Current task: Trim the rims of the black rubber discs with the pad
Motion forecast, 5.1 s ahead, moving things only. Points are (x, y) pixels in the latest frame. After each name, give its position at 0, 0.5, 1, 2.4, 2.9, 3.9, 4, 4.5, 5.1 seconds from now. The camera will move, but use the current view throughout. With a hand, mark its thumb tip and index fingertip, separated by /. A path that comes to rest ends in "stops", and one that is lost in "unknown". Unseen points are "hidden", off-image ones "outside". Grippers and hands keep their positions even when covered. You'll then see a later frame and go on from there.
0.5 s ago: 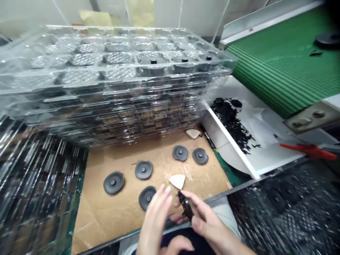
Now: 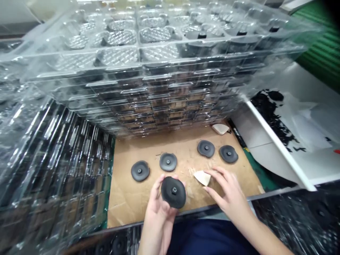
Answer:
black rubber disc: (174, 192) (173, 187) (190, 197) (203, 215) (203, 206) (190, 205) (190, 202) (195, 198) (198, 213)
white triangular pad: (202, 177) (203, 176) (204, 186) (217, 212) (216, 188) (198, 204) (211, 200) (223, 191) (212, 240)
left hand: (169, 202)/(166, 178) (169, 201)/(162, 174) (198, 214)/(171, 182) (205, 226)/(186, 185) (204, 224)/(182, 185) (200, 213)/(176, 182) (190, 217)/(174, 180) (191, 205)/(188, 180) (210, 224)/(192, 187)
right hand: (205, 191)/(201, 176) (203, 189)/(196, 179) (211, 207)/(199, 200) (225, 210)/(209, 205) (228, 218)/(213, 211) (211, 219)/(196, 207) (219, 208)/(210, 196) (225, 190)/(214, 181) (207, 226)/(192, 233)

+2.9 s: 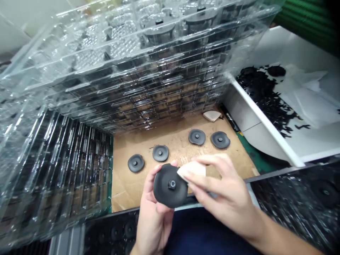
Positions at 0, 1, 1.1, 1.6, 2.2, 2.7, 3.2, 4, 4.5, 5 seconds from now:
black rubber disc: (171, 186) (165, 187) (164, 184) (174, 182) (174, 194) (188, 200) (191, 205) (183, 199) (181, 189) (192, 197)
white triangular pad: (192, 171) (175, 186) (193, 184) (205, 175) (182, 215) (199, 187) (178, 182) (176, 180) (188, 202) (209, 188)
left hand: (169, 199)/(156, 170) (172, 192)/(156, 169) (158, 195)/(155, 167) (167, 186)/(171, 167) (181, 201)/(174, 172) (191, 209)/(184, 174) (191, 209)/(191, 179) (182, 188)/(179, 167) (189, 197)/(179, 173) (196, 206)/(183, 171)
right hand: (196, 195)/(181, 189) (181, 197)/(166, 187) (195, 189)/(187, 179) (200, 172)/(194, 166) (173, 202)/(159, 207) (204, 196)/(187, 194) (189, 183)/(173, 186) (193, 178)/(180, 170) (183, 192)/(169, 196) (214, 190)/(199, 189)

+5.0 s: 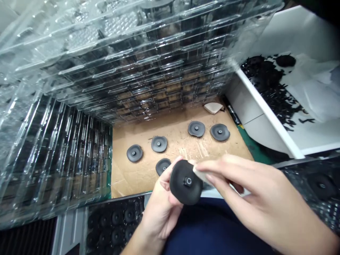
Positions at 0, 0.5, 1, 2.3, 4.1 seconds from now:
black rubber disc: (186, 182) (183, 197) (169, 182) (176, 184) (169, 178)
white triangular pad: (203, 175) (200, 165) (198, 160) (173, 169) (172, 158)
left hand: (189, 190)/(179, 158) (185, 188)/(189, 167) (150, 183)/(170, 166) (177, 182)/(178, 161) (161, 187)/(168, 164)
right hand: (208, 176)/(193, 175) (185, 176)/(166, 180) (196, 166)/(193, 155) (187, 179)/(169, 177) (183, 163)/(167, 167)

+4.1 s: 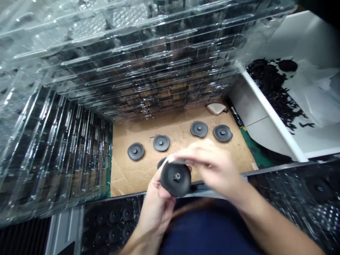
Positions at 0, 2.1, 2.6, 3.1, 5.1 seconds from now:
black rubber disc: (176, 178) (166, 177) (177, 179) (189, 208) hidden
white triangular pad: (178, 158) (196, 152) stops
left hand: (169, 187)/(173, 163) (146, 177)/(172, 159) (188, 196)/(147, 152) (204, 218)/(151, 175) unknown

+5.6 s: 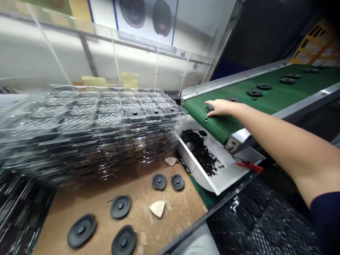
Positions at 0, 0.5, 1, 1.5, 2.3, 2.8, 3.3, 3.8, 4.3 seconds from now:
black rubber disc: (211, 108) outside (109, 247) (126, 253) (139, 254) (136, 245) (134, 238) (132, 232) (132, 233)
white triangular pad: (158, 208) (158, 208) (154, 221) (116, 232) (157, 231) (146, 217) (154, 218) (160, 219) hidden
right hand: (204, 113)/(204, 103) outside/(141, 245) (151, 219)/(147, 218) (120, 249)/(106, 247) (162, 222)/(154, 221) (145, 224)/(130, 241) (140, 218)/(127, 235) (160, 218)/(154, 214) (137, 233)/(124, 229)

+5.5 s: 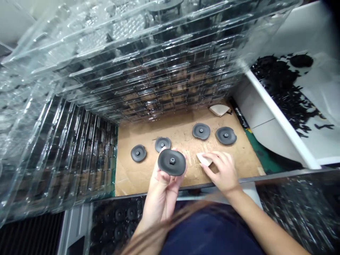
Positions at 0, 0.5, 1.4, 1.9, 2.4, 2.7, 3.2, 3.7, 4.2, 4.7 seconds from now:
black rubber disc: (172, 162) (171, 172) (169, 183) (173, 183) (165, 182) (163, 178) (162, 179) (168, 184) (164, 171) (167, 181)
white triangular pad: (205, 159) (184, 196) (189, 176) (185, 162) (186, 190) (182, 187) (176, 203) (172, 171) (204, 181) (155, 167)
left hand: (165, 167)/(169, 151) (172, 178)/(165, 157) (161, 180)/(169, 161) (165, 188)/(175, 162) (158, 187)/(161, 161) (165, 189)/(156, 160) (164, 187)/(156, 160) (170, 187)/(163, 164) (153, 176)/(165, 158) (174, 179)/(173, 163)
right hand: (203, 162)/(203, 157) (190, 188)/(179, 179) (191, 175)/(179, 173) (193, 181)/(181, 178) (191, 186)/(176, 184) (189, 190)/(175, 186) (184, 194)/(171, 190) (173, 188)/(161, 180) (204, 165)/(197, 168) (166, 180)/(153, 178)

